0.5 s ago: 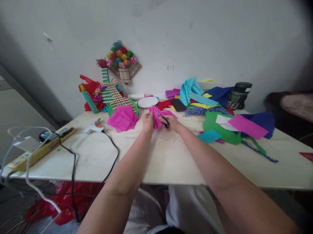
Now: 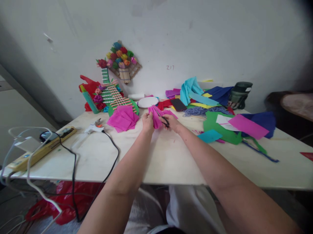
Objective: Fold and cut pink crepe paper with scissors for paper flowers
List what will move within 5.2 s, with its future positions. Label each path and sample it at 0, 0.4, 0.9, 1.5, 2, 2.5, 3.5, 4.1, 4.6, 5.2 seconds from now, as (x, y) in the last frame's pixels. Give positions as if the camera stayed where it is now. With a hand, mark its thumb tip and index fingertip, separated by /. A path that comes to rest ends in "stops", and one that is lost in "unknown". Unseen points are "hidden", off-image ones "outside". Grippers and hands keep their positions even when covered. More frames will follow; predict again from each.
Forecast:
black-handled scissors: (163, 120) (163, 120) (165, 118) (164, 117) (164, 118) (164, 118) (166, 116) (166, 117) (173, 117) (179, 117)
left hand: (153, 109)/(152, 115) (152, 109)/(151, 114) (154, 109)/(153, 114) (156, 110)/(154, 114) (156, 109)/(154, 114) (156, 109)/(154, 114) (159, 111)/(158, 114) (158, 110)/(156, 114) (156, 111)/(154, 114) (154, 113)/(153, 114)

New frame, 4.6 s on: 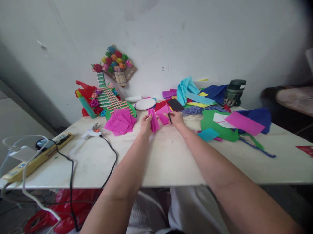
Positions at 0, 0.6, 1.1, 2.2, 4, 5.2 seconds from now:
black-handled scissors: (170, 118) (177, 117) (182, 118) stops
pink crepe paper rectangle: (153, 121) (153, 121) (155, 122) (158, 119) (158, 118) (163, 117)
pink crepe paper rectangle: hidden hidden hidden hidden (150, 117) (121, 118)
left hand: (153, 113)/(151, 116) (152, 115)/(150, 116) (154, 116)/(152, 115) (157, 118)/(154, 118) unknown

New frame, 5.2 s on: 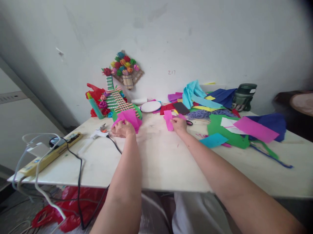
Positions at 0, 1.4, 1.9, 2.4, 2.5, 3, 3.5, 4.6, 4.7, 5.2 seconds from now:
black-handled scissors: (188, 122) (188, 122) (188, 122) (188, 122) (188, 122) (188, 122) (183, 119) (191, 118) (191, 118) (198, 122)
pink crepe paper rectangle: (169, 120) (169, 117) (161, 117) (164, 123) (165, 124) (164, 121) (157, 118) stops
left hand: (125, 120)/(125, 121) (159, 116)/(160, 118) (162, 119)/(162, 120) (161, 119)/(161, 119) (161, 120)/(162, 119) (161, 121)/(160, 123) (152, 118)/(152, 122) stops
right hand: (171, 120)/(171, 123) (171, 120)/(170, 121) (161, 127)/(158, 122) (173, 115)/(170, 118) (172, 115)/(169, 118) (171, 117)/(172, 121) (181, 123)/(183, 120) (192, 121)/(193, 121) (193, 121)/(193, 121) (185, 123)/(184, 121)

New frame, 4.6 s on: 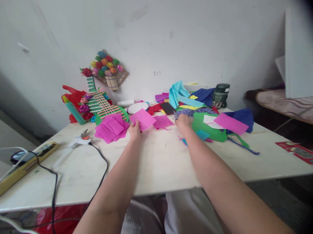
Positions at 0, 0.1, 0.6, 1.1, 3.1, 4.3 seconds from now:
black-handled scissors: (176, 118) (176, 118) (182, 121) stops
pink crepe paper rectangle: (143, 120) (143, 120) (143, 120) (136, 118) hidden (158, 116)
long pink crepe paper strip: (163, 122) (163, 122) (163, 122) (158, 116) (153, 122) (145, 115)
left hand: (138, 120)/(138, 124) (138, 120)/(138, 124) (138, 119)/(138, 124) (133, 120)/(133, 118) (141, 124)/(140, 122) (141, 119)/(141, 116)
right hand: (178, 120)/(179, 120) (179, 120)/(179, 120) (172, 123)/(171, 121) (165, 116)/(165, 116) unknown

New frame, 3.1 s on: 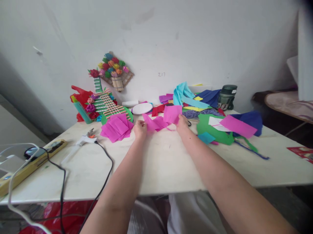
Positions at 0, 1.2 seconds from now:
long pink crepe paper strip: (156, 123) (149, 116)
left hand: (146, 124)/(144, 123) (145, 119)/(146, 116)

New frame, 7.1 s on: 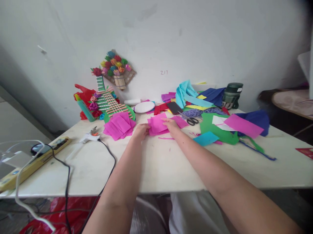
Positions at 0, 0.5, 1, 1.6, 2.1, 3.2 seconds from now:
left hand: (151, 128)/(152, 125) (151, 126)/(152, 124) (151, 128)/(147, 121) (151, 128)/(148, 120) (151, 128)/(148, 120) (151, 128)/(146, 121)

